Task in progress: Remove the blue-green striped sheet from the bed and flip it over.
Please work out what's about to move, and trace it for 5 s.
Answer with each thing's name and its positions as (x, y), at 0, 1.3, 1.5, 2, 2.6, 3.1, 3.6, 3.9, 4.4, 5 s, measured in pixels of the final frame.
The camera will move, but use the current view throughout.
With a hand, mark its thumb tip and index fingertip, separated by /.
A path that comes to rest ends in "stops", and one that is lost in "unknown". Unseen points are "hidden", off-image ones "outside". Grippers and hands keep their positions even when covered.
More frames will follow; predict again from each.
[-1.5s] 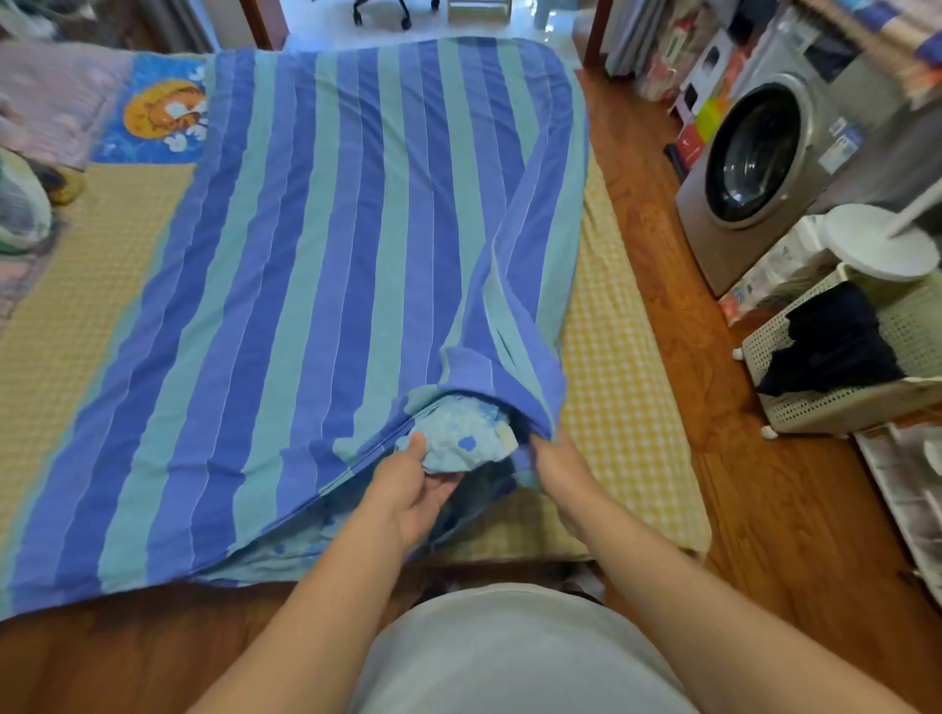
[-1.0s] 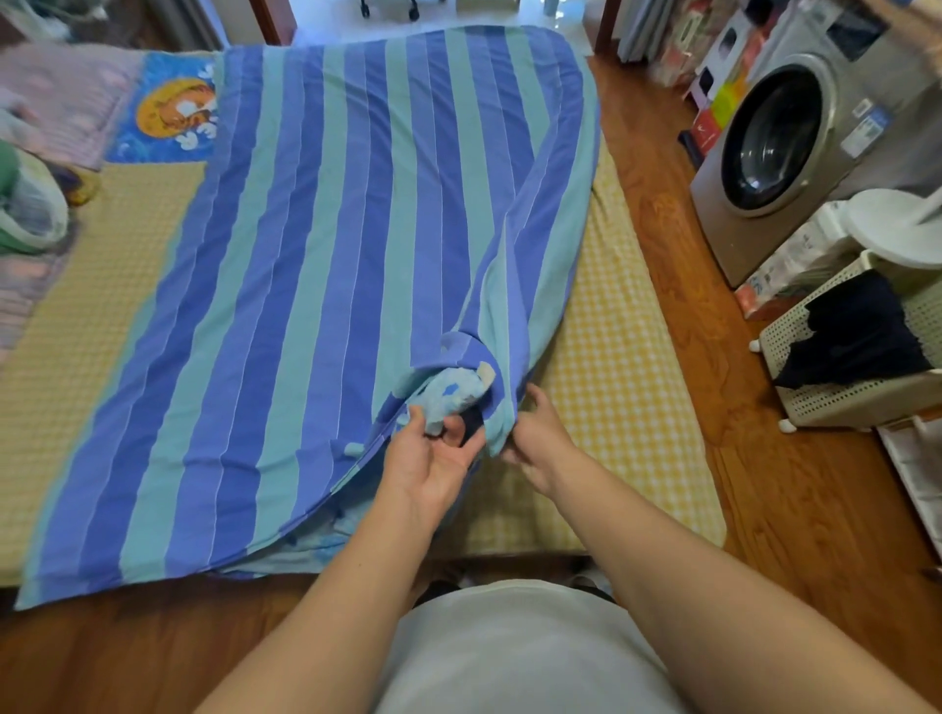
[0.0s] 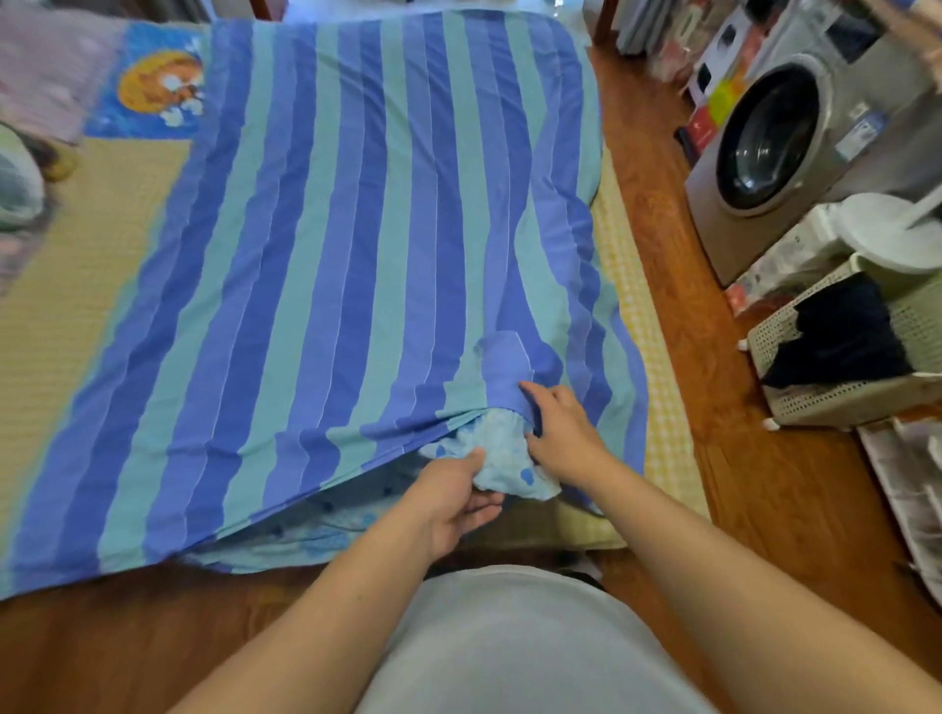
blue-green striped duvet cover: (361, 272) (450, 212) (441, 198) (445, 186) (445, 186) (445, 186) (445, 186) (445, 186) (445, 186) (316, 276)
light blue heart-patterned quilt: (493, 453) (542, 341) (545, 319) (531, 317) (523, 344) (538, 316) (537, 385) (514, 403) (434, 403) (446, 389)
left hand: (480, 451)/(494, 459) (470, 395)/(477, 384) (458, 379)/(466, 369) (481, 376)/(488, 370) (492, 442)/(429, 404) (376, 359)/(386, 357) (432, 442)/(446, 417) (474, 459)/(475, 432) (324, 515)/(330, 487) (296, 467)/(285, 428)
right hand: (523, 435)/(523, 387) (537, 329)/(562, 296) (563, 299)/(566, 290) (553, 307)/(541, 317) (656, 330)/(619, 316) (690, 324)/(671, 314) (751, 387)/(744, 377) (649, 405)/(671, 371) (454, 438)/(455, 432) (481, 375)/(511, 390)

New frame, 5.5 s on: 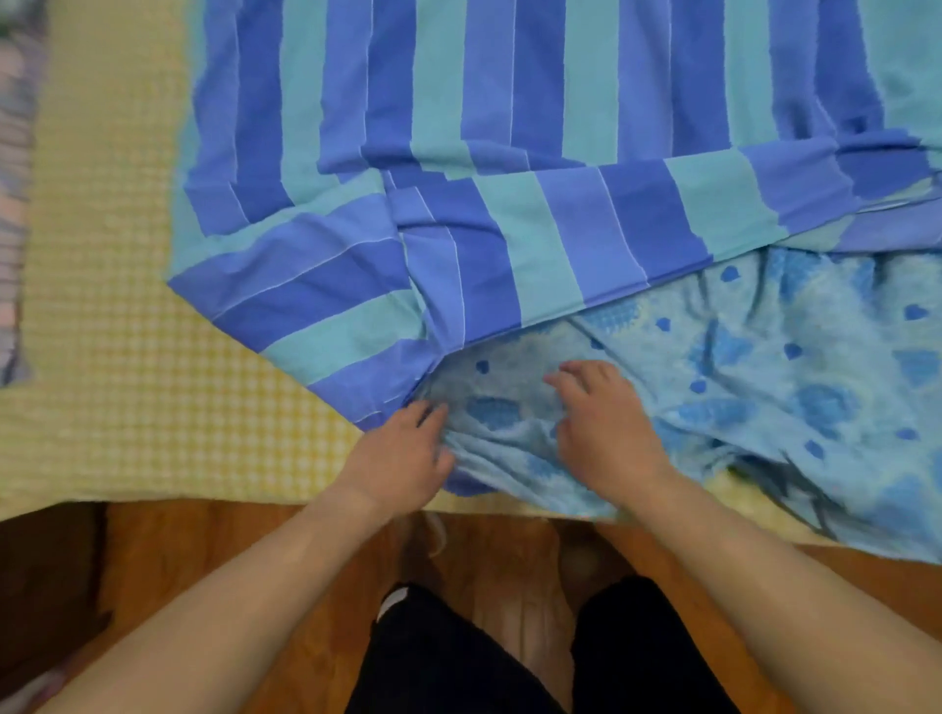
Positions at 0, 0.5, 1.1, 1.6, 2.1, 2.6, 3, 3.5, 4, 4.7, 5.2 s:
blue-green striped duvet cover: (500, 162) (425, 176) (426, 173) (447, 163) (541, 151) (546, 111) (572, 125) (608, 127) (579, 71) (608, 122) (572, 24)
light blue heart-patterned quilt: (706, 383) (609, 374) (618, 384) (616, 393) (685, 365) (587, 376) (655, 353) (621, 377) (666, 344) (654, 325) (633, 294)
left hand: (447, 447)/(442, 405) (414, 394)/(387, 360) (375, 347)/(359, 339) (378, 336)/(385, 301) (296, 290)/(303, 271) (336, 274)/(349, 211) (238, 338)/(228, 296) (415, 311)/(382, 237) (182, 203)/(177, 179) (393, 352)/(442, 342) (196, 140)/(188, 108)
right hand: (572, 422)/(559, 384) (420, 344)/(420, 327) (376, 396)/(398, 400) (386, 422)/(382, 419) (627, 422)/(633, 400) (419, 395)/(419, 354) (594, 423)/(601, 420) (464, 373)/(474, 333) (715, 314)/(741, 265) (508, 356)/(523, 315) (520, 386)/(523, 339)

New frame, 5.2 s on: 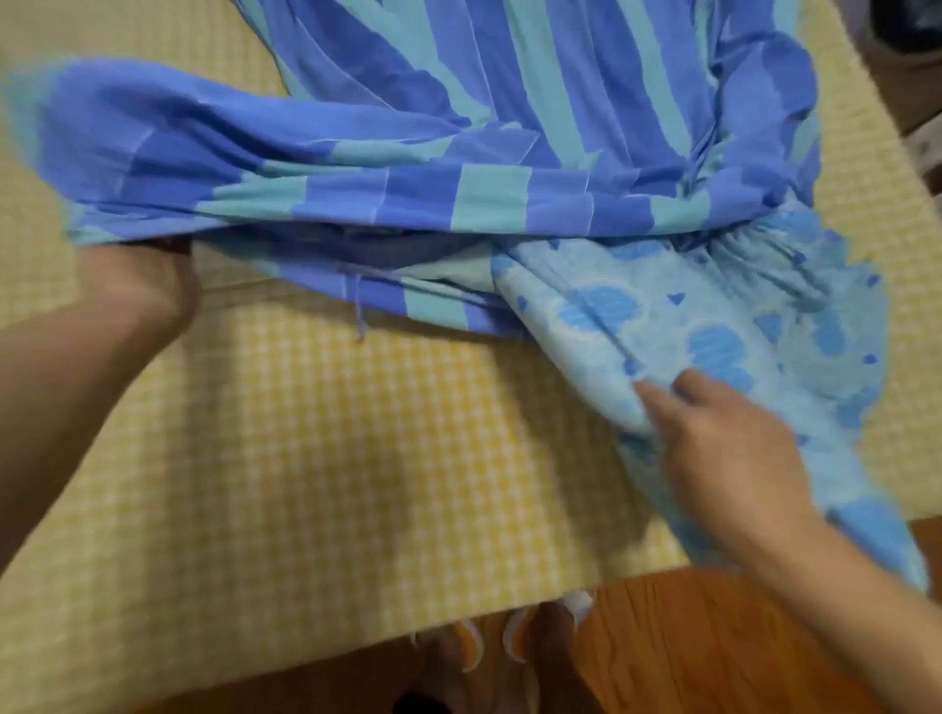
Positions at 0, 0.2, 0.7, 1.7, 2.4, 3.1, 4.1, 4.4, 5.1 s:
blue-green striped duvet cover: (515, 133) (538, 167) (538, 167) (538, 167) (538, 167) (538, 167) (576, 35) (566, 53) outside
light blue heart-patterned quilt: (714, 339) (652, 395) (629, 425) (610, 399) (722, 414) (813, 390) (807, 278) (778, 236) (906, 93)
left hand: (225, 256)/(208, 225) (389, 395)/(367, 380) (512, 431)/(519, 448) (633, 537)/(627, 460) (672, 527)/(654, 499) (890, 314)/(834, 314) (858, 314)/(819, 298) (802, 194)/(773, 152) (933, 155)/(892, 120)
right hand: (664, 442)/(652, 396) (498, 582)/(475, 562) (510, 490)/(502, 474) (850, 322)/(905, 328) outside outside/(928, 281) (798, 88)/(783, 92) (803, 134)/(805, 132) outside

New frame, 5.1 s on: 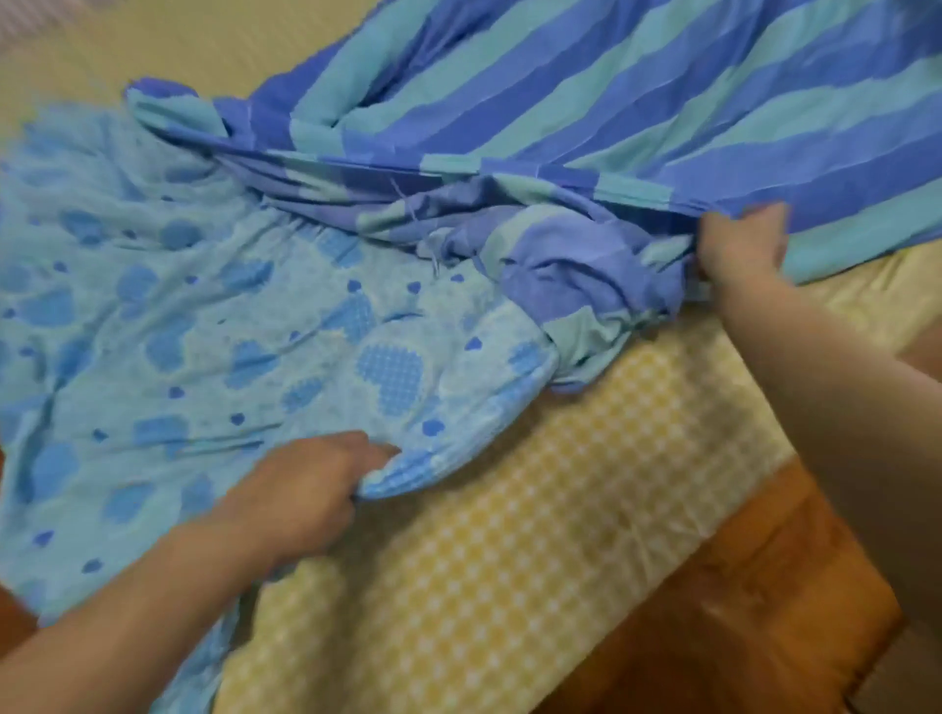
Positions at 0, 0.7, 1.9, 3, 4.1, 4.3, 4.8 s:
blue-green striped duvet cover: (618, 140) (597, 188) (597, 188) (597, 188) outside outside outside
light blue heart-patterned quilt: (235, 339) (323, 440) (107, 526) (99, 240) (23, 281) (10, 280) (103, 235)
left hand: (349, 501)/(401, 444) (302, 648)/(302, 600) outside (29, 135)/(42, 108) (101, 136)/(108, 139) (161, 120)/(186, 110) (201, 117)/(227, 118)
right hand: (706, 228)/(737, 215) (552, 453)/(594, 408) (67, 671)/(111, 624) (34, 243)/(61, 225) outside/(43, 189) outside/(42, 191) (145, 159)/(178, 166)

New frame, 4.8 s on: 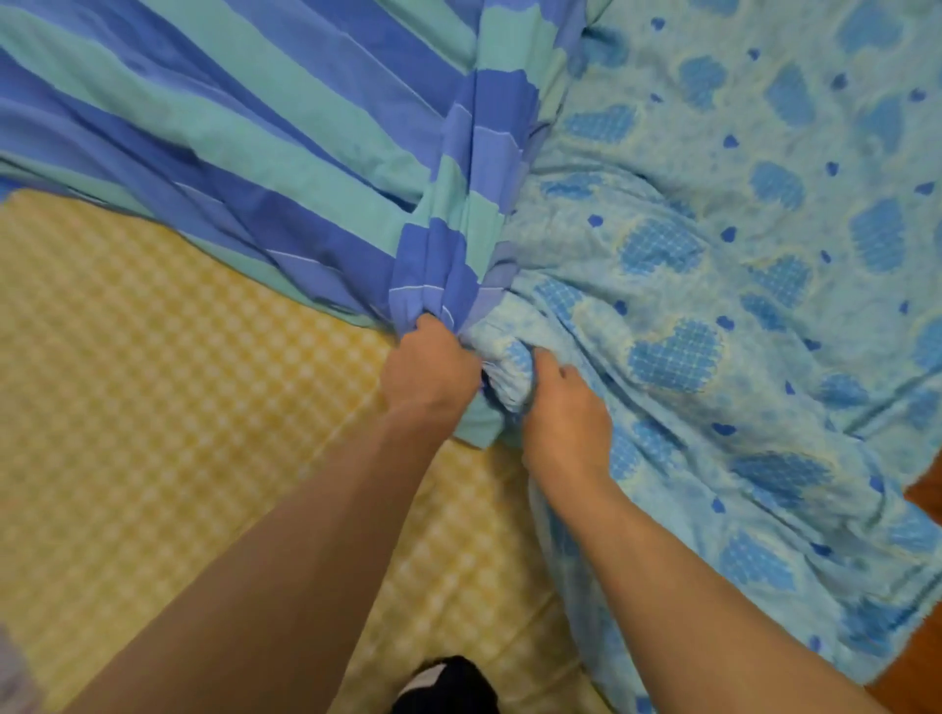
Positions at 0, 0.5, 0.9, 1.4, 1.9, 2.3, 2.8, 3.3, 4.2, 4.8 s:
blue-green striped duvet cover: (294, 140) outside (217, 32) (217, 32) (215, 7) outside (189, 43) outside outside outside
light blue heart-patterned quilt: (736, 324) (684, 183) (630, 177) (630, 177) (630, 177) (630, 177) (643, 243) (499, 162) (400, 195) (310, 116)
left hand: (448, 354)/(431, 332) (142, 232)/(67, 210) (314, 295)/(295, 252) (328, 320)/(298, 261) (295, 292)/(307, 270) (291, 301)/(301, 282) (331, 292)/(314, 253) outside (168, 179)/(136, 171) outside
right hand: (546, 400)/(544, 351) (733, 253)/(727, 241) (458, 267)/(489, 196) (466, 270)/(492, 199) (471, 285)/(497, 218) (470, 269)/(493, 207) (493, 251)/(504, 210) (365, 260)/(413, 282) (259, 217)/(241, 134) (154, 211)/(129, 200)

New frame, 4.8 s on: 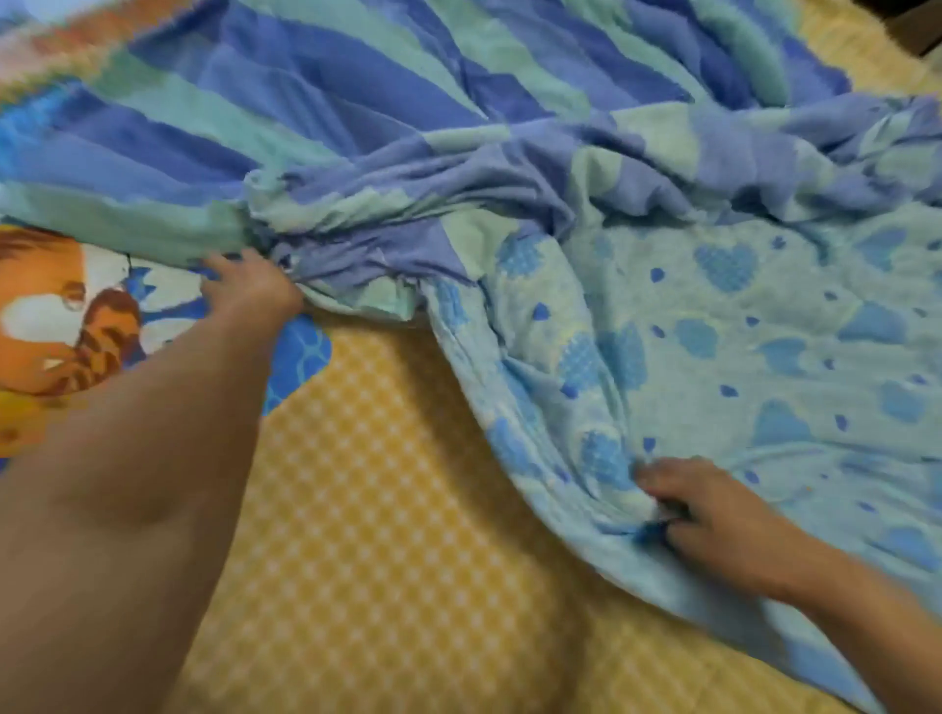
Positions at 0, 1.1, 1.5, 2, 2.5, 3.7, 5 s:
blue-green striped duvet cover: (427, 133) (542, 267) stops
light blue heart-patterned quilt: (721, 397) (655, 479) (655, 479) (655, 479) (655, 479) outside outside
left hand: (284, 293)/(248, 266) (631, 510)/(618, 463) (632, 498)/(623, 449) (629, 496)/(621, 452) outside/(711, 689) outside outside
right hand: (668, 539)/(618, 508) (791, 540)/(799, 492) (791, 515)/(809, 481) (786, 509)/(805, 474) outside outside outside

